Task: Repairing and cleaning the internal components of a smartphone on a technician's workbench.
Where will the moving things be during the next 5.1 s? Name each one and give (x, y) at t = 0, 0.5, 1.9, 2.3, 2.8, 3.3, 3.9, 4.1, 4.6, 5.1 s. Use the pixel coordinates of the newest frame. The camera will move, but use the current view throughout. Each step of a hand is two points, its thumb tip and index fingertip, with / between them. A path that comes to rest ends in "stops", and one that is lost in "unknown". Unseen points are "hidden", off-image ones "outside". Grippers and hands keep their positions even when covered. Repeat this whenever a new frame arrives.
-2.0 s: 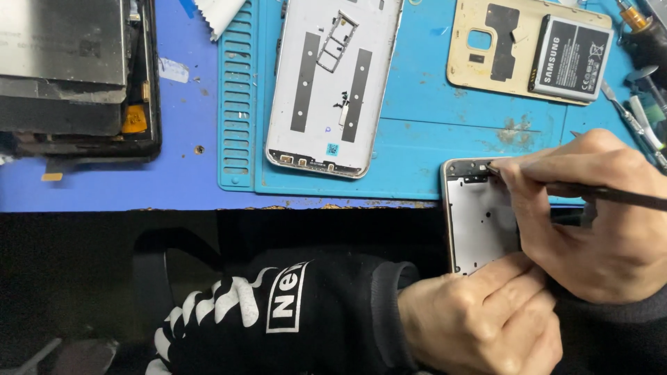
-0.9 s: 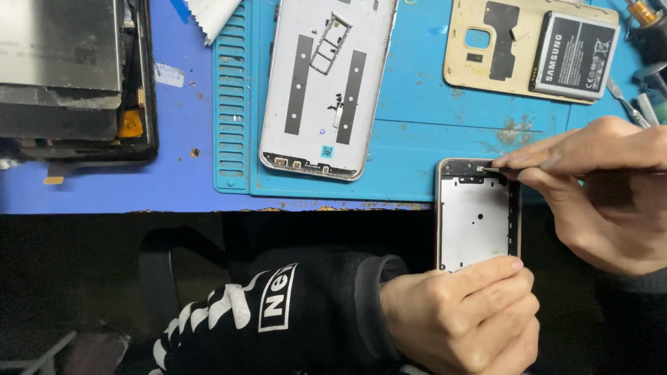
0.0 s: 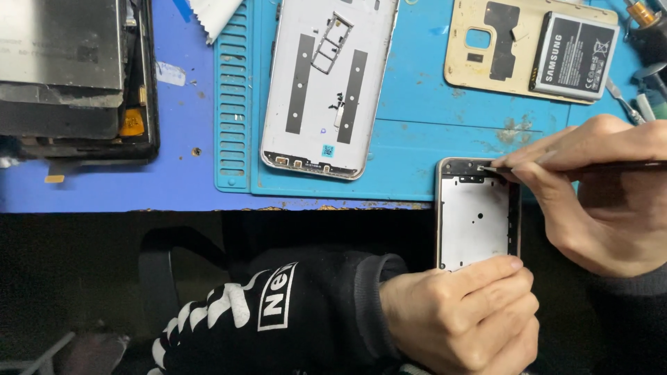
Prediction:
black tweezers: (584, 169) (586, 167) hidden (634, 219) (585, 188) (576, 182) (584, 180) (582, 181) (597, 178) (503, 220)
left hand: (519, 334)/(497, 314) (521, 337)/(501, 313) (517, 332)/(505, 311) (521, 322)/(513, 307) (519, 335)/(504, 312) (509, 334)/(498, 311) (506, 329)/(497, 309) (511, 332)/(495, 310) (512, 332)/(501, 311) (507, 335)/(499, 314)
right hand: (526, 159)/(541, 171) (531, 161)/(570, 142) (640, 161)/(643, 172) (623, 212)/(629, 204) (550, 173)/(568, 174) (534, 163)/(555, 168) (558, 165)/(577, 164) (540, 169)/(564, 168) (534, 173)/(518, 142) (508, 174)/(483, 159)

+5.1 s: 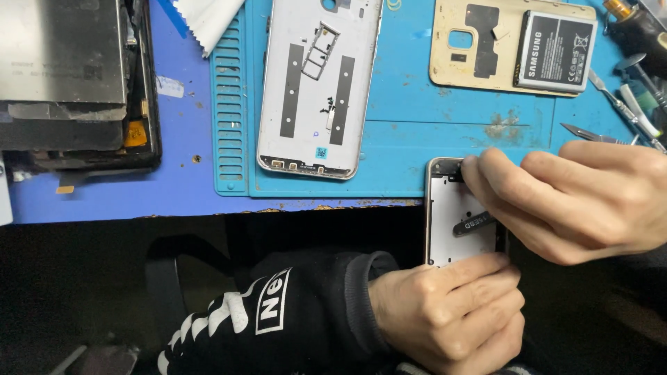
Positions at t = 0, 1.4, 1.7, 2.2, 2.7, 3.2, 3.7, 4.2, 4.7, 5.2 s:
gold-edged smartphone frame: (466, 241) (465, 247) (465, 241) (463, 241) (476, 234) (482, 239) (466, 239) (445, 240) (440, 243) (441, 246)
black tweezers: (495, 214) hidden outside outside outside (627, 186) (610, 186) (585, 170) (553, 171) (544, 151)
left hand: (503, 328)/(494, 307) (504, 321)/(500, 308) (514, 326)/(509, 314) (500, 314)/(519, 311) (536, 329)/(533, 307) (544, 325)/(524, 300) (505, 326)/(497, 309) (467, 329)/(466, 310) (449, 339)/(452, 319) (446, 349)/(447, 322)

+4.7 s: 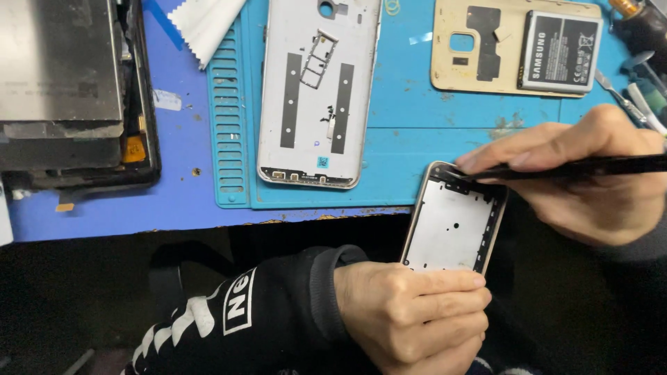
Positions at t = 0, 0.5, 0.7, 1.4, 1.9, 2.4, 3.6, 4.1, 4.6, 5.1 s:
gold-edged smartphone frame: (447, 244) (448, 247) (444, 244) (456, 246) (500, 209) (483, 212) (477, 217) (475, 217) (478, 219) (484, 208)
black tweezers: (563, 169) (553, 149) (567, 162) (623, 175) outside (638, 167) (552, 178) (560, 165) (594, 199) outside
left hand: (460, 342)/(462, 322) (457, 352)/(456, 324) (460, 354)/(460, 325) (471, 311)/(502, 298) (488, 247)/(515, 212) (467, 249)/(493, 219) (460, 262)/(488, 228) (461, 265)/(482, 229) (463, 260)/(492, 229) (472, 244)/(500, 215)
right hand: (495, 179)/(534, 149) (494, 175)/(518, 145) (492, 179)/(534, 149) (517, 181)/(577, 158) (597, 186)/(664, 167) (554, 185)/(596, 157) (489, 183)/(523, 160) (488, 175)/(523, 148) (528, 193)/(551, 169) (643, 157)/(648, 130)

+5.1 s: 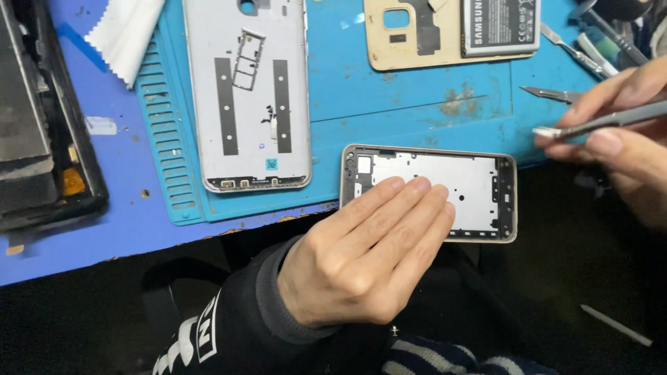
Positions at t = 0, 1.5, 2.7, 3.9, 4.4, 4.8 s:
gold-edged smartphone frame: (428, 194) (434, 193) (426, 201) (421, 207) stops
black tweezers: (615, 120) (582, 170) (541, 172) (462, 195) (454, 195) (462, 188)
left hand: (422, 231)/(444, 199) (423, 235)/(445, 200) (420, 246)/(437, 211) (413, 265)/(427, 226) (406, 256)/(424, 227) (410, 262)/(418, 232)
right hand: (592, 123)/(594, 95) (512, 157)/(564, 145) (464, 165)/(506, 151) (433, 188)/(449, 181) (414, 190)/(431, 184) (404, 184)/(423, 179)

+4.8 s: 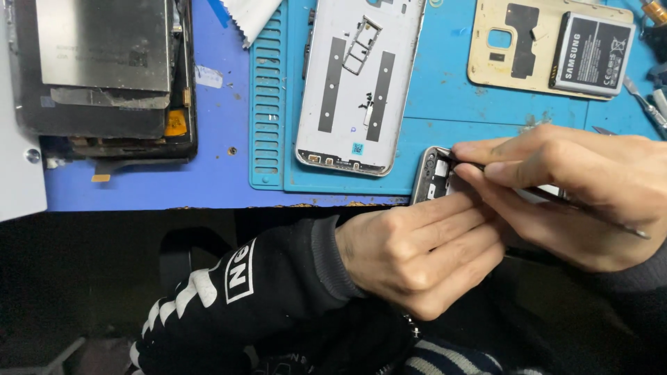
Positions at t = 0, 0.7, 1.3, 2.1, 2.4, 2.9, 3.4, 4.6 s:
gold-edged smartphone frame: (494, 206) (493, 208) (494, 221) (514, 252) (489, 269) (476, 241) (478, 242) (464, 250)
black tweezers: (542, 194) (559, 169) (546, 166) (593, 186) (616, 228) (616, 198) (586, 185) (587, 168)
left hand: (474, 258)/(489, 229) (474, 257)/(492, 234) (472, 262)/(497, 248) (498, 269)/(517, 278) (476, 272)/(503, 250) (464, 247)/(502, 223) (474, 250)/(501, 224) (464, 250)/(490, 237)
right hand: (475, 182)/(502, 180) (482, 166)/(505, 155) (473, 167)/(501, 150) (528, 185)/(550, 176) (540, 195)/(571, 198) (530, 173)/(577, 172) (506, 164)/(549, 162) (511, 165)/(536, 159)

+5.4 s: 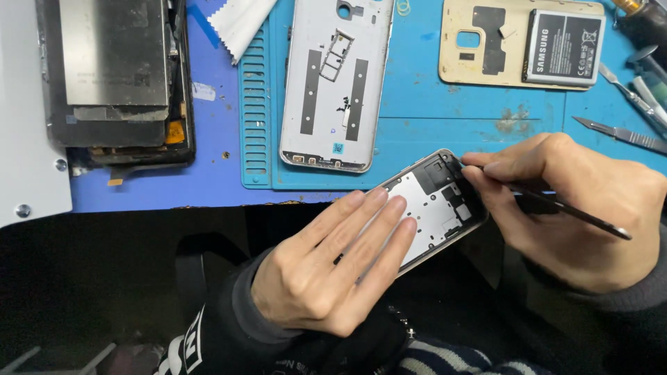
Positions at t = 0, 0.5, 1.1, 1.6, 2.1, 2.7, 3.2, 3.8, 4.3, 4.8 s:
gold-edged smartphone frame: (401, 221) (436, 233) (428, 236) (432, 234) (443, 226) (516, 213) (471, 272) (393, 229) (395, 224) (426, 250)
black tweezers: (547, 199) (585, 186) (560, 187) (560, 163) outside (573, 145) stops
small green brush with white bristles: (652, 94) (652, 94) (652, 94) (652, 94) (652, 94) (652, 94) (652, 94) (652, 94) (655, 73) (566, 175)
left hand: (384, 251)/(404, 218) (418, 262)/(439, 243) (420, 259)/(436, 245) (423, 257)/(441, 242) (424, 258)/(453, 243) (484, 258)/(521, 232) (475, 298)/(483, 179) (341, 158)/(433, 113) (334, 147)/(446, 122) (379, 183)/(475, 236)
right hand: (477, 172)/(503, 174) (526, 183)/(554, 172) (488, 183)/(520, 171) (471, 186)/(496, 175) (627, 172)/(634, 161) (571, 213)/(549, 183) (534, 230)/(498, 192) outside (645, 85)/(657, 53) (577, 187)/(591, 162)

